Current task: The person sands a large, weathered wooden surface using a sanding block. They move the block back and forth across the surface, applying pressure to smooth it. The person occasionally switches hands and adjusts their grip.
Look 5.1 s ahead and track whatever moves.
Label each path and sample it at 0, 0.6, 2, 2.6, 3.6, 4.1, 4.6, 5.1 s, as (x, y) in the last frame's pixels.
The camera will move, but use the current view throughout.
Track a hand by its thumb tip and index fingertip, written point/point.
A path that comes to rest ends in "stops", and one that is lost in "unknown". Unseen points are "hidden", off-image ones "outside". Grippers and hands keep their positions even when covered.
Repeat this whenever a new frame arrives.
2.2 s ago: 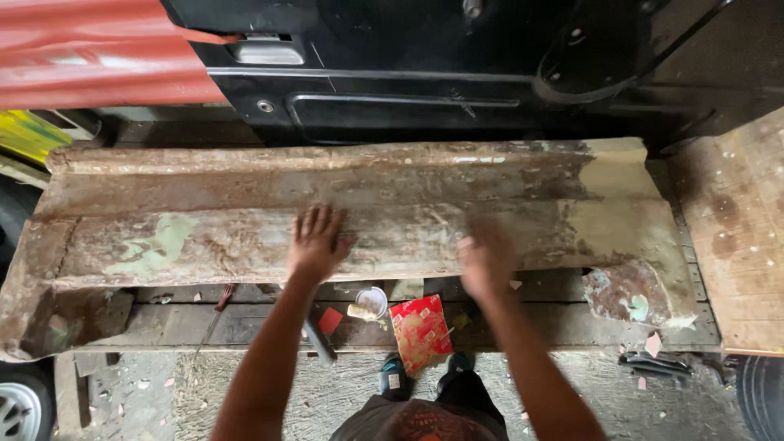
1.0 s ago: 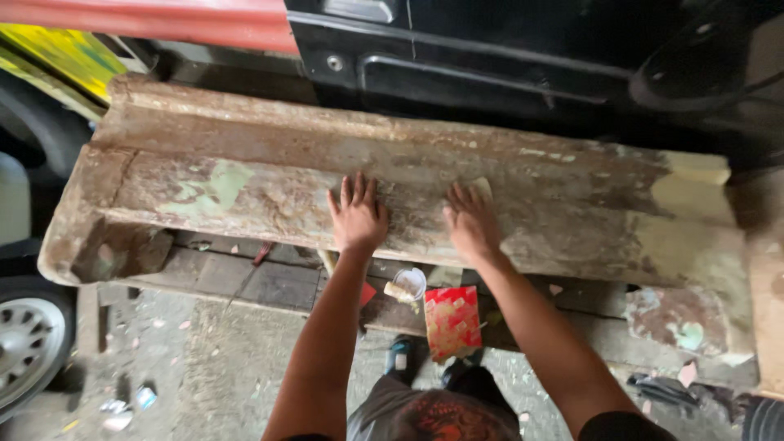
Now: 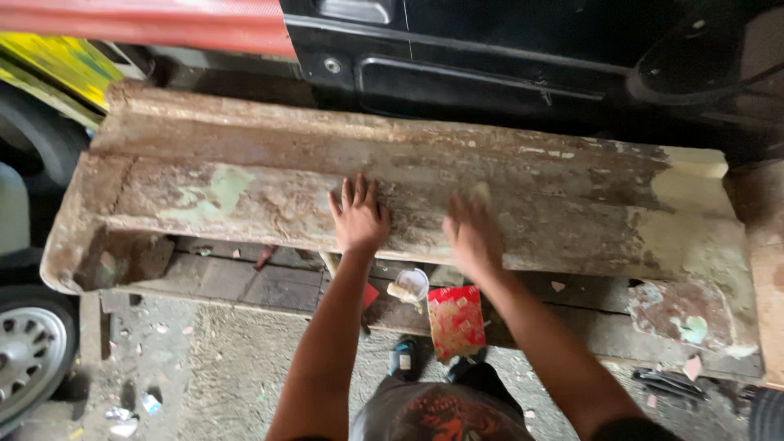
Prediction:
beige sandpaper sheet: (470, 205) (461, 223) (414, 191) (404, 181) (428, 183) (449, 195) (439, 206) (429, 205)
left hand: (382, 207)/(370, 179) (383, 204)/(372, 178) (331, 206)/(319, 169) (330, 205)/(317, 169) (338, 204)/(329, 167) (344, 204)/(336, 171) (344, 204)/(337, 172) (340, 210)/(331, 176)
right hand: (445, 222)/(450, 198) (442, 248)/(441, 223) (405, 227)/(397, 201) (391, 203)/(389, 182) (408, 210)/(413, 184) (432, 221)/(434, 201) (426, 221)/(424, 204) (428, 236)/(426, 215)

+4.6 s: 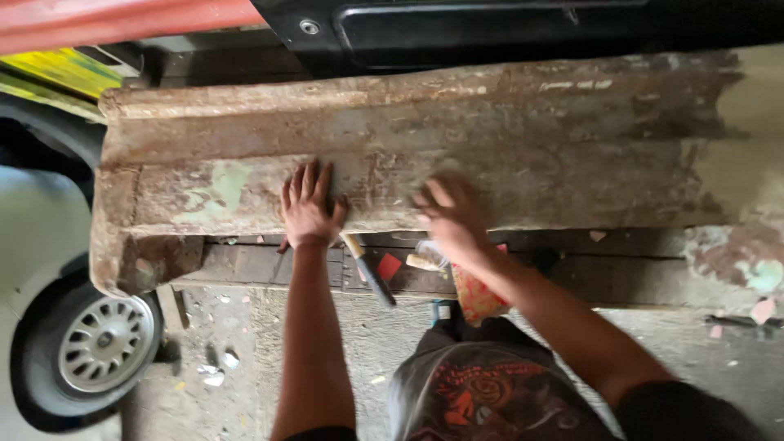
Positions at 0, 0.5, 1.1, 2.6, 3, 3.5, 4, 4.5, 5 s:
beige sandpaper sheet: (440, 185) (428, 184) (431, 204) (364, 167) (375, 165) (377, 172) (374, 194) (331, 219) (345, 203)
left hand: (336, 193)/(322, 158) (332, 201)/(316, 165) (319, 203)/(301, 166) (286, 199)/(271, 158) stops
right hand: (426, 205)/(422, 185) (431, 220)/(426, 197) (425, 242)/(412, 219) (349, 190)/(363, 173) (354, 188)/(365, 171) (350, 189)/(363, 171) (349, 214)/(358, 189) (327, 234)/(319, 211) (338, 215)/(338, 210)

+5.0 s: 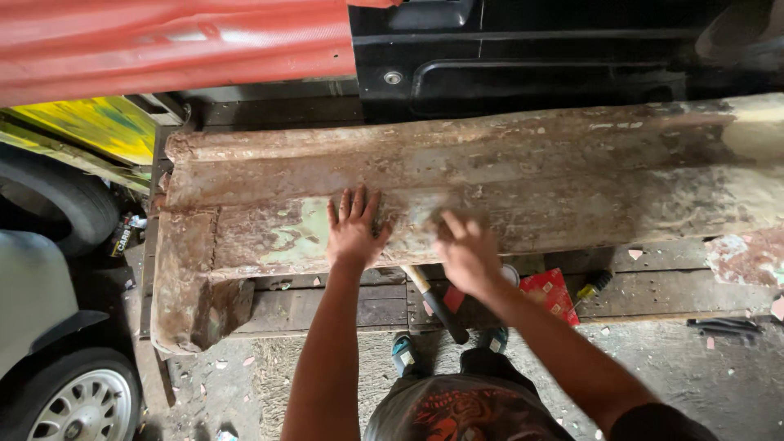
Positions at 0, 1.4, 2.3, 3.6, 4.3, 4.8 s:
beige sandpaper sheet: (453, 224) (422, 223) (385, 208) (392, 203) (414, 215) (404, 217)
left hand: (393, 224)/(378, 188) (330, 217)/(307, 188) (329, 217)/(308, 189) (329, 217)/(308, 187) (330, 221)/(311, 191) (333, 226)/(314, 190)
right hand: (448, 235)/(444, 231) (420, 243)/(422, 231) (365, 231)/(368, 201) (361, 238)/(373, 197) (390, 225)/(380, 198) (438, 203)/(444, 176)

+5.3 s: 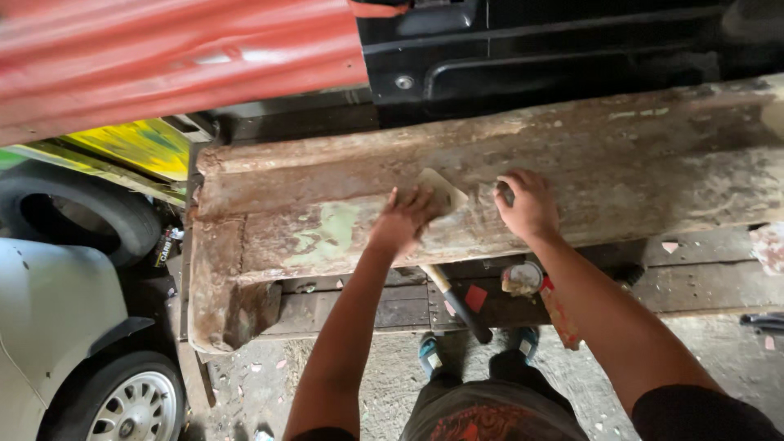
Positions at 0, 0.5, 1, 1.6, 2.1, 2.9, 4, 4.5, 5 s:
beige sandpaper sheet: (436, 196) (443, 194) (429, 192) (462, 203) (447, 204) (435, 189) (318, 210) (272, 206) (285, 201)
left hand: (428, 230)/(442, 204) (457, 215)/(460, 189) (444, 208)/(446, 183) (478, 226)/(482, 194) (469, 227)/(469, 199) (458, 211)/(455, 183) (347, 219)/(333, 199) (303, 226)/(291, 201) (309, 215)/(302, 193)
right hand: (497, 192)/(502, 179) (499, 188)/(504, 174) (501, 187)/(505, 173) (522, 182)/(514, 193) (521, 194)/(522, 196) (533, 176)/(536, 171) (472, 182)/(468, 180) (384, 199)/(396, 170) (385, 200)/(396, 171)

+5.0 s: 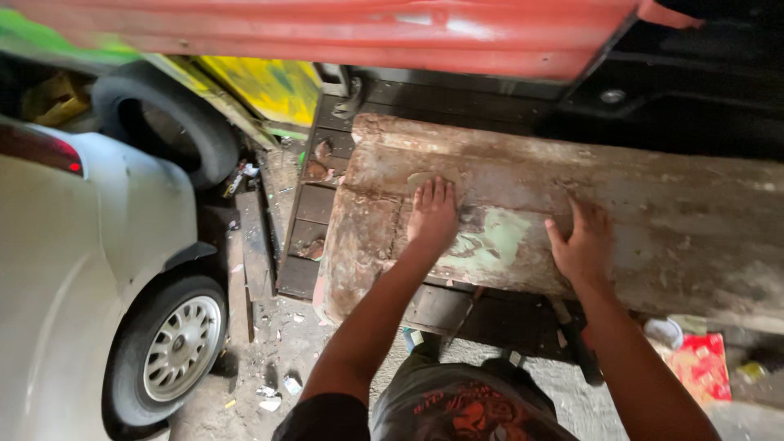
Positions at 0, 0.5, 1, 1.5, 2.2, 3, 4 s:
beige sandpaper sheet: (431, 191) (447, 179) (499, 174) (549, 185) (593, 186) (604, 190) (595, 185)
left hand: (449, 212)/(447, 185) (465, 189)/(460, 163) (511, 186)/(508, 165) (568, 198)/(564, 179) (622, 203)/(602, 172) (628, 203)/(619, 170) (602, 208)/(603, 182)
right hand: (549, 221)/(572, 193) (548, 224)/(573, 200) (649, 226)/(678, 206) (673, 217)/(694, 197) (684, 219)/(705, 196) (680, 221)/(700, 196) (679, 222)/(698, 198)

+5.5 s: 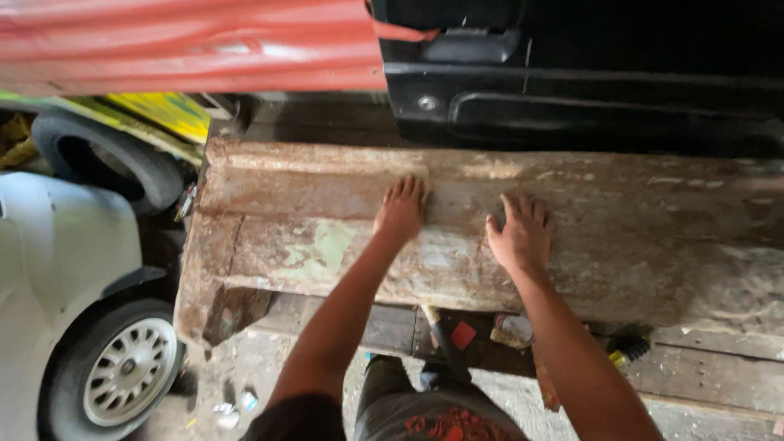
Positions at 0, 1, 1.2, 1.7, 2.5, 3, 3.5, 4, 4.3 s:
beige sandpaper sheet: (407, 187) (426, 215) (422, 197) (433, 188) (445, 219) (451, 217) (454, 202) (453, 193) (454, 226)
left hand: (425, 209)/(421, 187) (445, 226)/(447, 203) (437, 217)/(440, 195) (449, 213)/(450, 187) (463, 235)/(463, 211) (464, 236)/(466, 210) (472, 227)/(474, 201) (466, 226)/(472, 196) (467, 243)/(476, 215)
right hand: (488, 218)/(506, 194) (487, 221)/(503, 195) (489, 225)/(502, 198) (494, 223)/(507, 199) (499, 225)/(508, 201) (505, 228)/(516, 202) stops

